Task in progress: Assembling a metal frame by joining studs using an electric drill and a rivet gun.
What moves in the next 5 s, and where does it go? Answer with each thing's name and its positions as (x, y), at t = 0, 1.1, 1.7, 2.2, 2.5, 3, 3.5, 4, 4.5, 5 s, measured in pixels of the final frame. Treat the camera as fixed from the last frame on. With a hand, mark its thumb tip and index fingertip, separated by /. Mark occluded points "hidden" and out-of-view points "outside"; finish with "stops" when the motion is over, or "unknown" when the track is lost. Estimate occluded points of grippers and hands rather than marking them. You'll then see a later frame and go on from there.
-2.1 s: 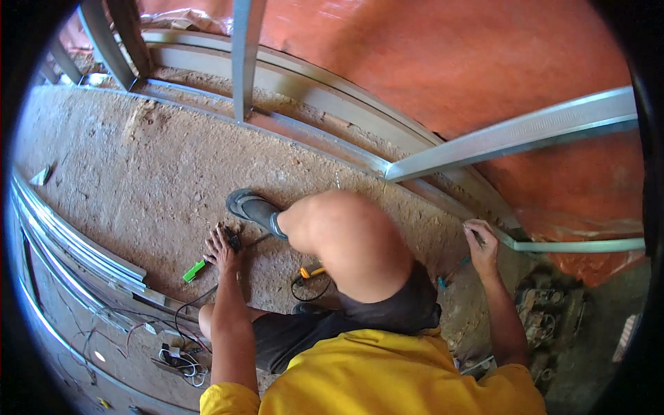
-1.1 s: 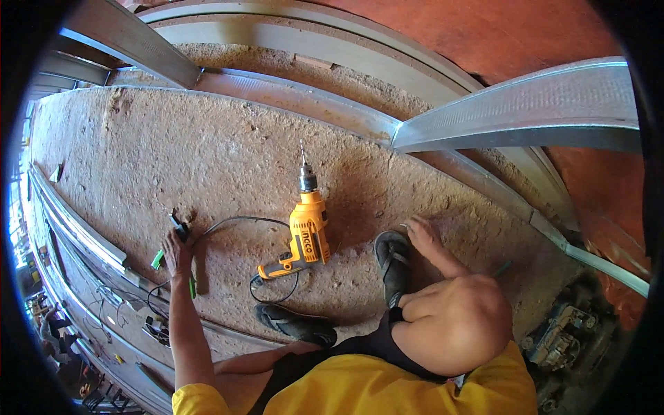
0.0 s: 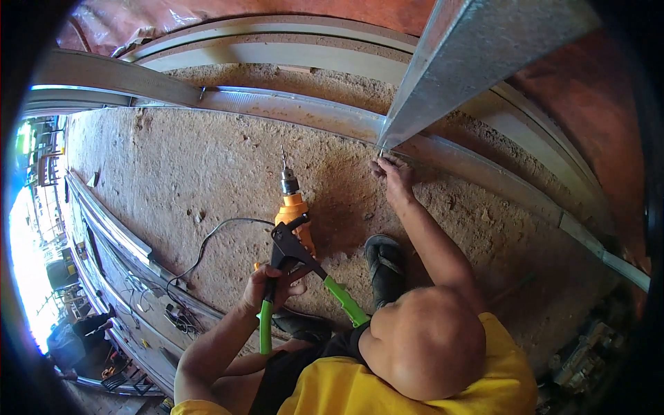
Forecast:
rivet gun with green handles: (293, 252) (307, 251) (311, 251) (337, 246) (349, 223) (358, 210) (365, 212) (358, 205) (354, 197) (339, 203)
small silver rivet: (381, 154) (382, 153) (384, 151) (388, 150) stops
left hand: (276, 272)/(299, 249) (297, 275)/(313, 251) (301, 276)/(315, 252) (335, 262)/(339, 250) (347, 235)/(352, 226) (354, 215)/(364, 208) (362, 218)/(372, 212) (359, 215)/(364, 200) (360, 210)/(355, 203) (388, 165)/(388, 160)
right hand: (379, 159)/(379, 157) (381, 159)/(380, 155) (384, 160)/(385, 155) (385, 156)/(389, 154) (385, 155)/(388, 154) (391, 157)/(394, 152) (393, 154)/(395, 150) (388, 152)/(390, 149) (387, 150)/(391, 152) (409, 154)/(394, 149)

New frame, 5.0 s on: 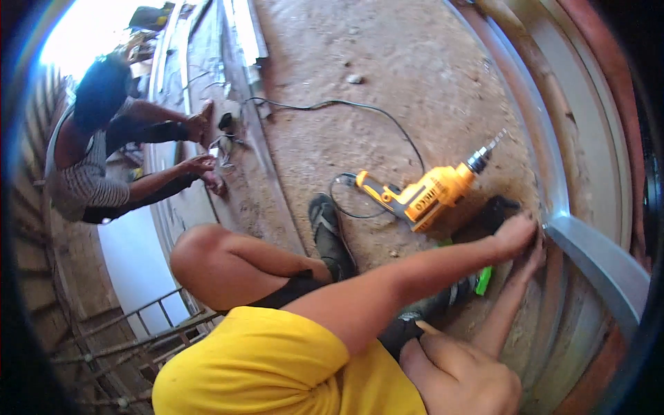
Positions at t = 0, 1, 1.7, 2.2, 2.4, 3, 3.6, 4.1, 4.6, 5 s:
right hand: (536, 240)/(534, 224) (589, 282)/(593, 265) (586, 240)/(590, 229) (580, 237)/(584, 233) (570, 220)/(574, 217) (587, 239)/(585, 230) (590, 236)/(587, 228) (592, 237)/(588, 229) (591, 236)/(589, 230) (561, 249)/(569, 246)

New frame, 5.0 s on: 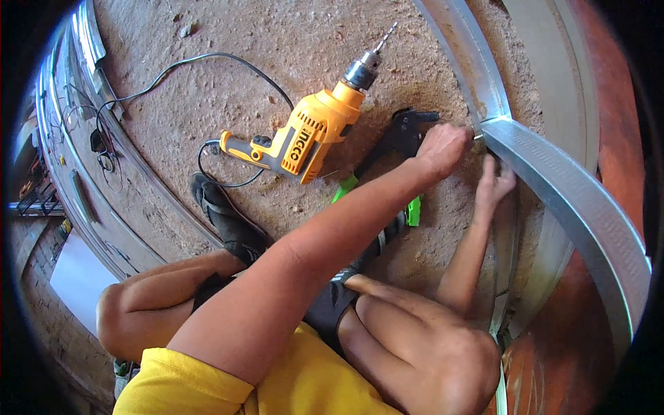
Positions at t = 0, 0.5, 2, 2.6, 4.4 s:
small silver rivet: (477, 137) (477, 136) (429, 143) (396, 113) (470, 134)
left hand: (467, 145)/(461, 143) (469, 144)/(462, 140) (419, 152)/(420, 143) (386, 127)/(385, 117) (462, 141)/(460, 137)
right hand: (502, 156)/(511, 150) (484, 149)/(500, 143) (492, 126)/(498, 127) (513, 146)/(510, 131) (481, 145)/(488, 139)

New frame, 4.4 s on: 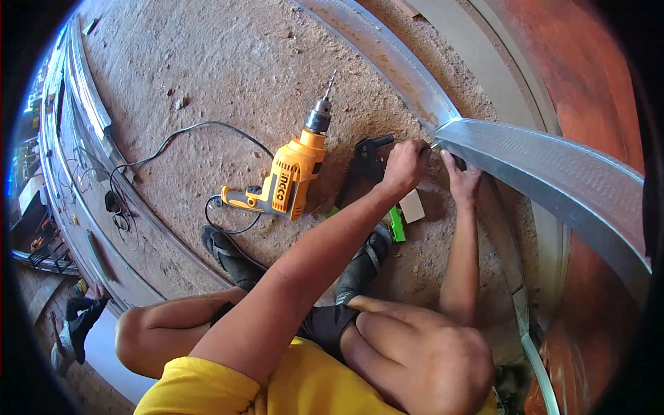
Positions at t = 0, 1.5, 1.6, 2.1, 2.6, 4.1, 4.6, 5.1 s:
left hand: (427, 153)/(425, 151) (430, 151)/(426, 148) (428, 150)/(424, 146) (432, 151)/(432, 152) (439, 152)/(437, 157) (432, 156)/(434, 152) (424, 162)/(425, 159) (432, 155)/(427, 156)

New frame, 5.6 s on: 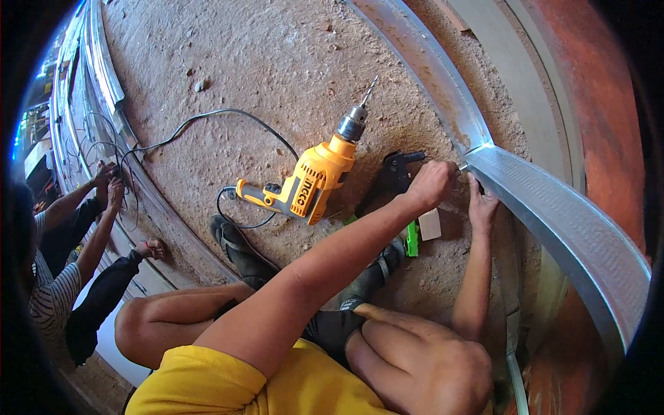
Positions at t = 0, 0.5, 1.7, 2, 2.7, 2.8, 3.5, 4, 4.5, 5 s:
left hand: (458, 176)/(449, 178) (454, 179)/(449, 179) (453, 178)/(451, 178) (465, 175)/(462, 187) (454, 175)/(452, 172) (455, 172)/(453, 170) (464, 173)/(464, 176) (467, 176)/(464, 172) (458, 175)/(459, 166) (463, 169)/(460, 168)

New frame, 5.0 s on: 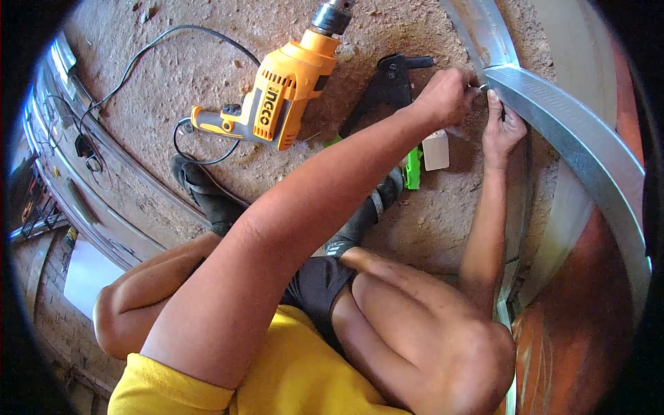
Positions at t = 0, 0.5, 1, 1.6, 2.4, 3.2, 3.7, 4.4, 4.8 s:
rivet gun with green handles: (387, 86) (387, 86) (387, 86) (387, 86) (414, 140) (454, 228) stops
yellow electric drill: (283, 93) (283, 93) (283, 93) (288, 91) (296, 85) (295, 90) (292, 119) (370, 158) (368, 155)
small silver rivet: (481, 87) (471, 81) (457, 73) (184, 16) stops
left hand: (477, 91)/(473, 89) (465, 98)/(467, 88) (432, 81)/(428, 70) (249, 143)/(247, 86) (236, 115)/(258, 78) (237, 128)/(267, 92) (225, 162)/(269, 146) (306, 169)/(348, 169) (307, 166)/(349, 166)
right hand: (491, 93)/(494, 87) (493, 96)/(494, 90) (487, 95)/(497, 88) (478, 115)/(500, 112) (421, 169)/(435, 158) (382, 146)/(400, 120) (321, 93)/(342, 76) (402, 126)/(415, 126) (406, 124)/(413, 123)

